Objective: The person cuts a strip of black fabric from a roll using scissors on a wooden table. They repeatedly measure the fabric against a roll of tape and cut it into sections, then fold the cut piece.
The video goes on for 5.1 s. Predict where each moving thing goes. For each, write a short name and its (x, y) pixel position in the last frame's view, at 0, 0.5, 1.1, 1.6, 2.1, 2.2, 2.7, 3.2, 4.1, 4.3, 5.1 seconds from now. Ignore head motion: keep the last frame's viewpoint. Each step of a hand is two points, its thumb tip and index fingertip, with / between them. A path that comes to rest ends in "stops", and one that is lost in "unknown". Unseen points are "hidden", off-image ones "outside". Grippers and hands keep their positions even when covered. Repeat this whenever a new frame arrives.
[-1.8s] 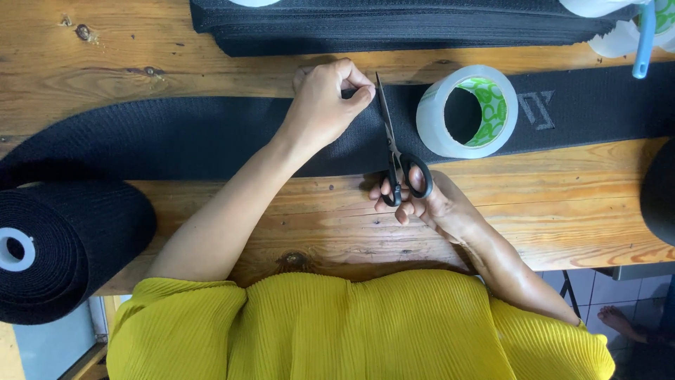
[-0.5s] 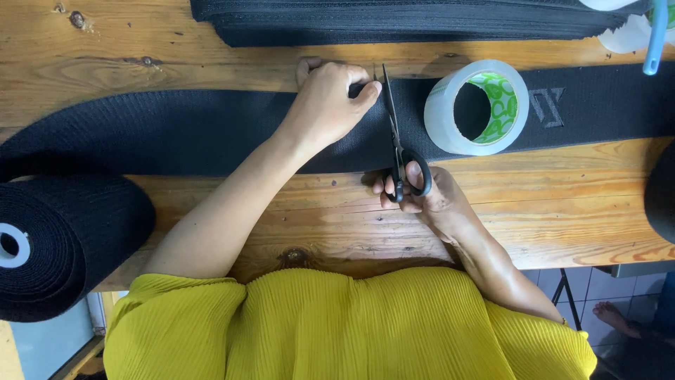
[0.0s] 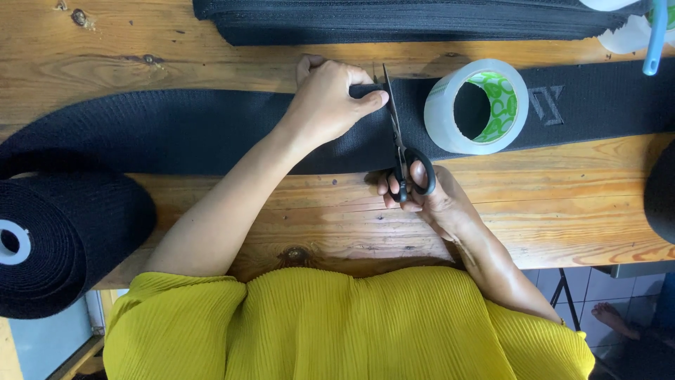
right hand: (418, 166)/(397, 193) (414, 165)/(392, 188) (409, 162)/(393, 189) (404, 163)/(397, 192) (404, 161)/(390, 190) (403, 160)/(390, 191) (410, 162)/(390, 192) (410, 163)/(391, 189) (402, 155)/(393, 191) (405, 156)/(392, 189) (397, 162)/(394, 186)

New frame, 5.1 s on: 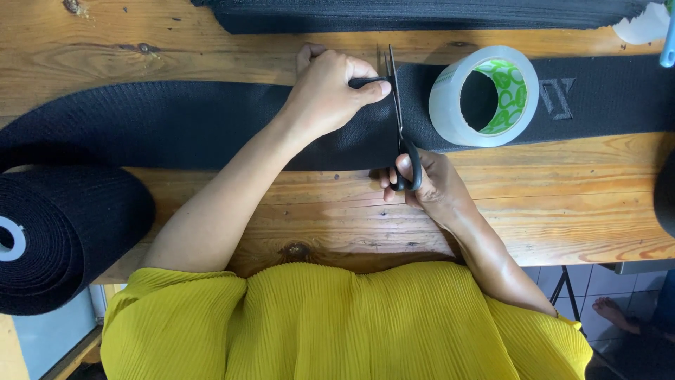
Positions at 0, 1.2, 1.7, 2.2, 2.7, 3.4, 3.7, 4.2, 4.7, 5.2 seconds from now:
black-handled scissors: (402, 137) (422, 201) (427, 199) (406, 205) (399, 219) (388, 229) stops
clear tape roll with green core: (483, 96) (483, 96) (483, 96) (483, 96) (483, 96) (483, 96) (483, 96) (454, 105) stops
black fabric roll with white core: (60, 237) (60, 237) (60, 237) (60, 237) (60, 237) (60, 237) (60, 237) (60, 237) (60, 237) (58, 199)
black fabric strips with logo: (558, 98) (558, 98) (558, 98) (558, 98) (558, 98) (535, 122) (551, 137) stops
left hand: (389, 86)/(378, 75) (370, 79)/(366, 61) (373, 77)/(376, 54) (389, 104)/(374, 95) (399, 117)/(391, 108) (367, 112)/(360, 92) (321, 156)/(294, 90) (252, 161)/(219, 103) (171, 241)/(44, 212) (137, 230)/(59, 212)
right hand: (402, 157)/(398, 182) (429, 233)/(437, 226) (448, 224)/(461, 200) (431, 229)/(439, 208) (420, 243)/(422, 227) (412, 253)/(408, 240) (479, 183)/(497, 136) (488, 152)/(475, 92) stops

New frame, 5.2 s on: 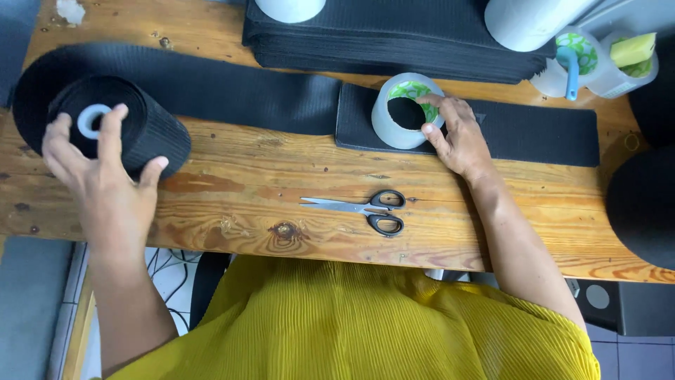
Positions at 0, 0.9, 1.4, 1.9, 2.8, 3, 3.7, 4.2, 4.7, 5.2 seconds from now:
clear tape roll with green core: (408, 111) (408, 110) (406, 109) (406, 108) (405, 108) (400, 110) (358, 117) (354, 116) (354, 117) (393, 85)
black fabric roll with white core: (114, 127) (103, 103) (98, 103) (103, 102) (83, 57) stops
black fabric strips with logo: (480, 128) (480, 128) (480, 128) (480, 128) (480, 128) (473, 126) (434, 130) (429, 124) (427, 122) (403, 135)
left hand: (159, 160)/(121, 112) (301, 109)/(309, 66) (283, 107)/(290, 109) (108, 191)/(120, 152) (72, 78)/(4, 34) (60, 60)/outside (291, 103)/(274, 79) (289, 106)/(285, 89) (301, 119)/(297, 101) (289, 104)/(288, 86)
right hand: (426, 127)/(419, 101) (425, 126)/(418, 102) (424, 125)/(417, 101) (425, 123)/(417, 99) (421, 123)/(414, 99) (418, 125)/(410, 102) (368, 130)/(368, 107) (364, 133)/(364, 105) (358, 159)/(364, 113) (386, 134)/(417, 105)

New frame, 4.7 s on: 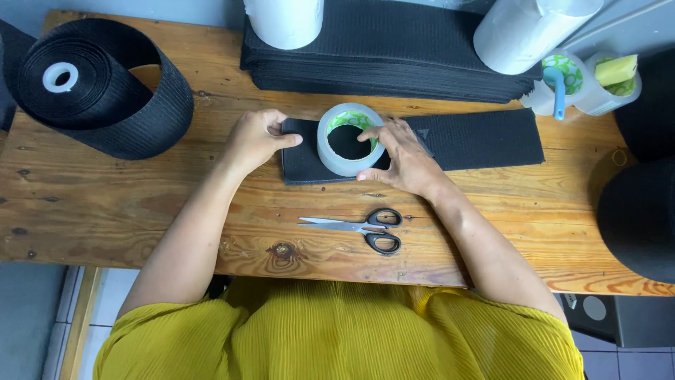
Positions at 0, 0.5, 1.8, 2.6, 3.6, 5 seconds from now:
clear tape roll with green core: (351, 138) (387, 106) (496, 109) (419, 32) stops
black fabric strips with logo: (422, 142) (399, 155) (380, 172) (377, 170) (367, 125) (369, 119)
left hand: (300, 140)/(295, 123) (288, 125)/(287, 109) (253, 105)/(252, 94) (251, 103)/(250, 93) (244, 106)/(252, 97) (237, 105)/(235, 89)
right hand: (355, 179)/(361, 135) (382, 155)/(411, 127) (497, 138)/(525, 112) (440, 119)/(448, 86) (457, 133)/(463, 128) (507, 131)/(515, 128)

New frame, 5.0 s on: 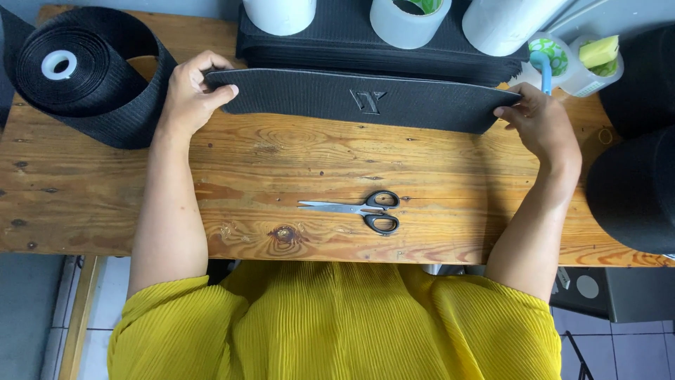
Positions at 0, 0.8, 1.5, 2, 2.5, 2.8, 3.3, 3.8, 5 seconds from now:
black fabric strips with logo: (365, 100) (349, 108) (331, 110) (336, 108) (339, 110) (341, 106) (347, 107) (348, 104) (353, 103)
left hand: (236, 89)/(233, 74) (278, 90)/(272, 74) (313, 98)/(304, 90) (342, 92)/(333, 89) (344, 97)/(337, 87) (343, 93)/(338, 80) (328, 83)/(327, 74) (324, 75)/(319, 68) (318, 69)/(315, 67)
right hand: (497, 110)/(505, 108) (482, 109)/(488, 106) (471, 116)/(471, 113) (473, 116)/(472, 113) (468, 123)/(470, 126) (466, 124)/(465, 121) (477, 128)/(476, 120) (474, 118)/(484, 125) (479, 113)/(480, 109)

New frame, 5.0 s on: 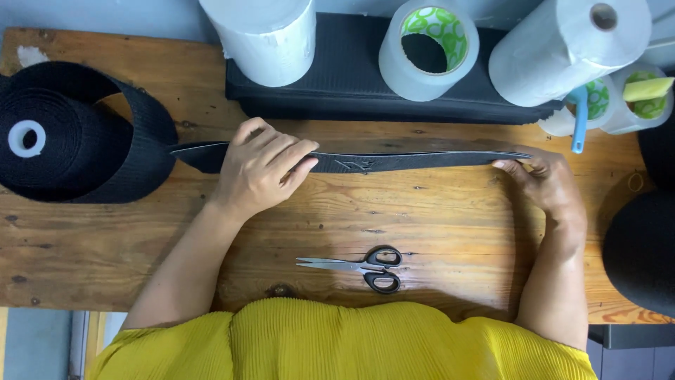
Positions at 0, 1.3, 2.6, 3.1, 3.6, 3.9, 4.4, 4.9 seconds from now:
black fabric strips with logo: (354, 163) (382, 159) (378, 148) (379, 146) (361, 145) (363, 142) (363, 142) (376, 147)
left hand: (313, 150)/(310, 147) (255, 169)/(248, 155) (231, 144)/(201, 159) (231, 143)/(214, 150) (213, 127)/(201, 119) (212, 126)/(190, 135) (214, 127)/(207, 119) (232, 140)/(210, 117)
right hand: (497, 166)/(498, 159) (525, 162)/(526, 159) (520, 162)/(524, 167) (520, 161)/(530, 172) (508, 165)/(508, 163) (508, 166)/(508, 165) (514, 170)/(513, 176) (514, 164)/(521, 180)

